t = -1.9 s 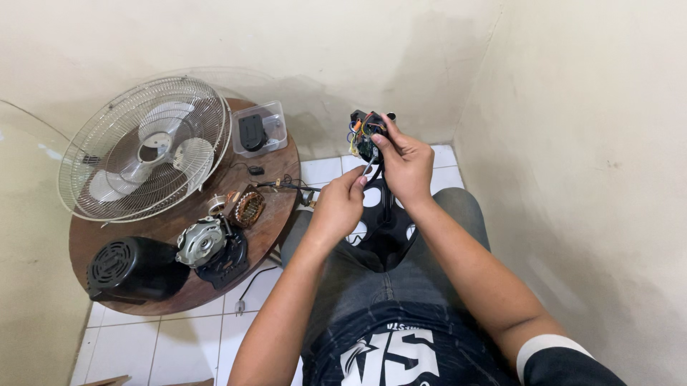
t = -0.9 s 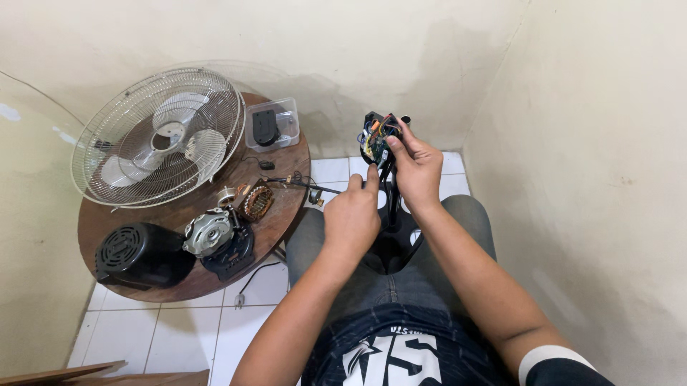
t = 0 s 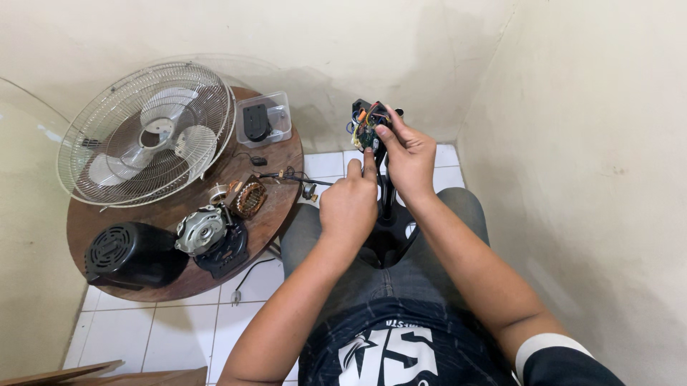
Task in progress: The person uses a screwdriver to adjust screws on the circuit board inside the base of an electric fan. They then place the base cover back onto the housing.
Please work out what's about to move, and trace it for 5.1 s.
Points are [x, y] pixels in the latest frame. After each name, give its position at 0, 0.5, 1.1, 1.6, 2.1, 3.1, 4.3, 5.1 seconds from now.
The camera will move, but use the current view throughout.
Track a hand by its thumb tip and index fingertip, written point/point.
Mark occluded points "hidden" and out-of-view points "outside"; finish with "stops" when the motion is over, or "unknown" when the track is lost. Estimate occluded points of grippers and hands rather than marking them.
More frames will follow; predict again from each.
screwdriver with black handle: [345, 171] [325, 177] [351, 166] [361, 162] [350, 138] [347, 115] [318, 171] [321, 182]
black housing with circuit board and wires: [368, 127] [369, 133] [379, 152] [389, 152] [396, 150] [396, 149] [364, 156] [368, 166]
black plastic base cover: [255, 121] [255, 121] [255, 121] [255, 121] [255, 121] [358, 111] [333, 159] [340, 165]
left hand: [364, 185]/[365, 149] [331, 178]/[325, 174] [366, 164]/[369, 158] [376, 158]/[380, 154] [368, 135]/[363, 131] [366, 124]/[345, 120] [349, 182]/[330, 160] [359, 189]/[339, 171]
right hand: [378, 127]/[383, 105] [388, 122]/[388, 107] [399, 134]/[391, 126] [403, 140]/[390, 136] [412, 134]/[400, 133] [415, 135]/[404, 132] [382, 141]/[369, 135] [378, 149]/[365, 147]

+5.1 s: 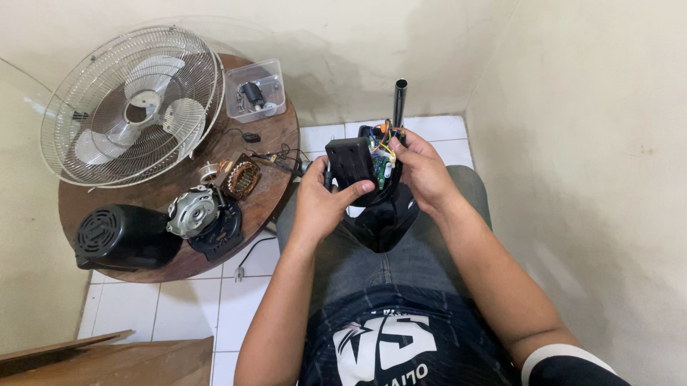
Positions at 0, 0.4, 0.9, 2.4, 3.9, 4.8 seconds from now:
screwdriver with black handle: [327, 178] [315, 176] [326, 180] [338, 197] [335, 192] [329, 185]
black housing with circuit board and wires: [381, 159] [376, 160] [381, 161] [379, 166] [374, 165] [361, 149]
black plastic base cover: [351, 166] [328, 174] [347, 173] [387, 196] [372, 196] [372, 177]
left hand: [372, 186]/[348, 164] [359, 179]/[344, 162] [362, 181]/[354, 167] [371, 214]/[370, 194] [367, 213]/[363, 196] [362, 195]/[357, 180]
right hand: [394, 138]/[378, 136] [390, 139]/[377, 140] [389, 142]/[376, 139] [414, 129]/[409, 153] [405, 139]/[384, 141] [395, 151]/[377, 158]

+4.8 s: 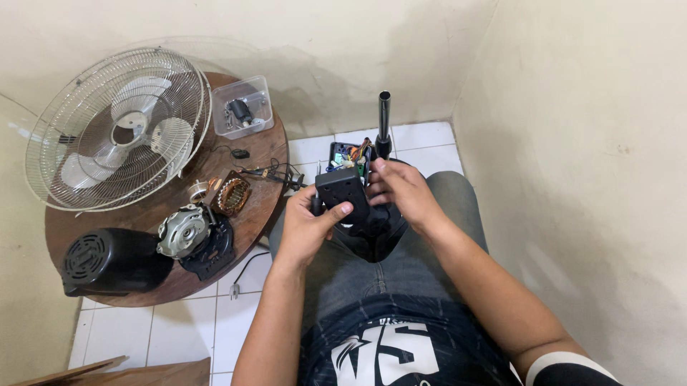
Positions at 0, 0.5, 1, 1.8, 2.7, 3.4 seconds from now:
screwdriver with black handle: [318, 197] [323, 203] [324, 196] [306, 188] [308, 177] [321, 184]
black plastic base cover: [343, 195] [348, 204] [350, 194] [359, 190] stops
left hand: [351, 206]/[345, 192] [356, 212]/[352, 197] [360, 201]/[348, 177] [344, 193]/[331, 174] [341, 178]/[327, 164] [341, 179]/[339, 163]
right hand: [381, 162]/[364, 169] [379, 161]/[365, 163] [372, 169]/[356, 169] [366, 180]/[355, 168] [369, 175]/[358, 160] [362, 182]/[360, 170]

